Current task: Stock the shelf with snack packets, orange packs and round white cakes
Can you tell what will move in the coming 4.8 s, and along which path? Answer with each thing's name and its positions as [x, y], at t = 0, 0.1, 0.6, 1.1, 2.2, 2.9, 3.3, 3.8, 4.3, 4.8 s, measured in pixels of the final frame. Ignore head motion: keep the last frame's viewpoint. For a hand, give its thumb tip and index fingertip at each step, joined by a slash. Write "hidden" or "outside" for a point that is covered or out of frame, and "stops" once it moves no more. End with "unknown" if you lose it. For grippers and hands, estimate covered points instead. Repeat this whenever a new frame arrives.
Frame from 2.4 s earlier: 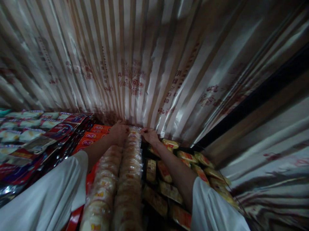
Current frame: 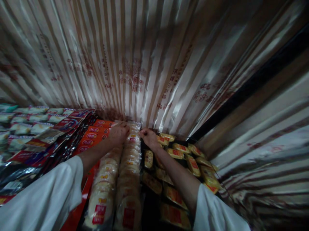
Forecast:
left hand: [129, 131]/[128, 133] [130, 134]/[127, 135] [128, 138]/[128, 139] [126, 138]/[126, 139] [127, 139]/[127, 140] [129, 142]/[129, 142] [127, 145]/[127, 147] [127, 150]/[127, 148] [126, 151]/[127, 147] [127, 161]/[125, 158]
right hand: [139, 133]/[140, 134] [139, 133]/[140, 135] [140, 138]/[142, 139] [140, 139]/[141, 142] [139, 143]/[141, 148] [137, 147]/[137, 151] [137, 153]/[140, 158] [137, 152]/[138, 157] [136, 163]/[138, 168] [136, 158]/[137, 162]

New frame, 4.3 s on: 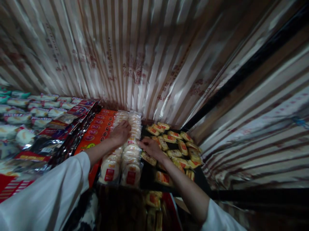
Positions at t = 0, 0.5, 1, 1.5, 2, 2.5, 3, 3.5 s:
left hand: [130, 133]/[130, 131] [131, 141]/[129, 138] [130, 141]/[129, 139] [128, 143]/[127, 143] [130, 150]/[128, 148] [129, 149]/[127, 147] [108, 187]/[112, 178] [112, 191]/[115, 176]
right hand: [138, 142]/[139, 147] [138, 139]/[138, 143] [140, 150]/[140, 153] [138, 148]/[140, 154] [138, 150]/[139, 154] [137, 163]/[139, 167] [136, 160]/[138, 161] [133, 165]/[137, 160]

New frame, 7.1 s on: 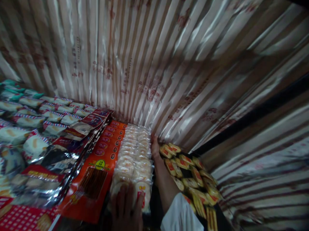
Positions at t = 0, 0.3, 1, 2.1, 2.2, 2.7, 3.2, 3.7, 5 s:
left hand: [142, 209]/[142, 193] [143, 211]/[141, 192] [142, 212]/[141, 194] [141, 211]/[141, 193] [141, 211]/[141, 194] [137, 213]/[140, 195] [136, 214]/[141, 195] [136, 217]/[139, 195] outside

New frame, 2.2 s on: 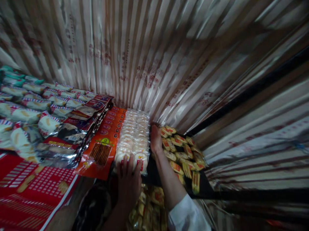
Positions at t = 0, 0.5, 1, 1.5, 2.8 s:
left hand: [141, 173]/[141, 161] [138, 174]/[141, 162] [137, 174]/[141, 162] [137, 176]/[139, 162] outside/[122, 221]

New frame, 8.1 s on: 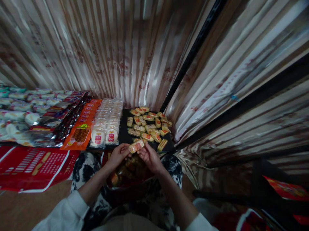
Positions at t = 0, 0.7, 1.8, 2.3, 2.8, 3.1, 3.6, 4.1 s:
yellow snack packet with red label: [137, 147] [133, 137] [128, 105] stops
left hand: [132, 148]/[131, 147] [129, 136]/[134, 131] [131, 107]/[130, 105] unknown
right hand: [145, 142]/[139, 146] [136, 138]/[135, 132] [130, 106]/[130, 107] [130, 107]/[129, 107] [131, 107]/[131, 106] [136, 113]/[136, 113] [136, 109]/[135, 110] [136, 111]/[136, 110]

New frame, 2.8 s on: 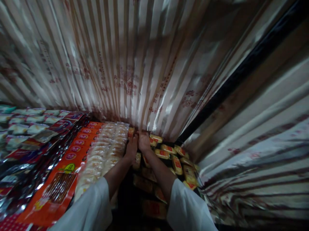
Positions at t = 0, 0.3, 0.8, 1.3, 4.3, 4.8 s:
yellow snack packet with red label: hidden [142, 146] [141, 145] [141, 151] [130, 140] [130, 140]
handful of yellow snack packets: hidden [189, 162] [189, 162] [189, 162] [192, 162] [201, 192]
left hand: [135, 138]/[136, 136] [139, 155]/[141, 149] [137, 162]/[136, 151] [138, 158]/[138, 153] [166, 159]/[168, 157] unknown
right hand: [137, 136]/[137, 134] [143, 146]/[143, 145] [144, 144]/[143, 146] [144, 151]/[144, 147] [197, 157]/[189, 157] unknown

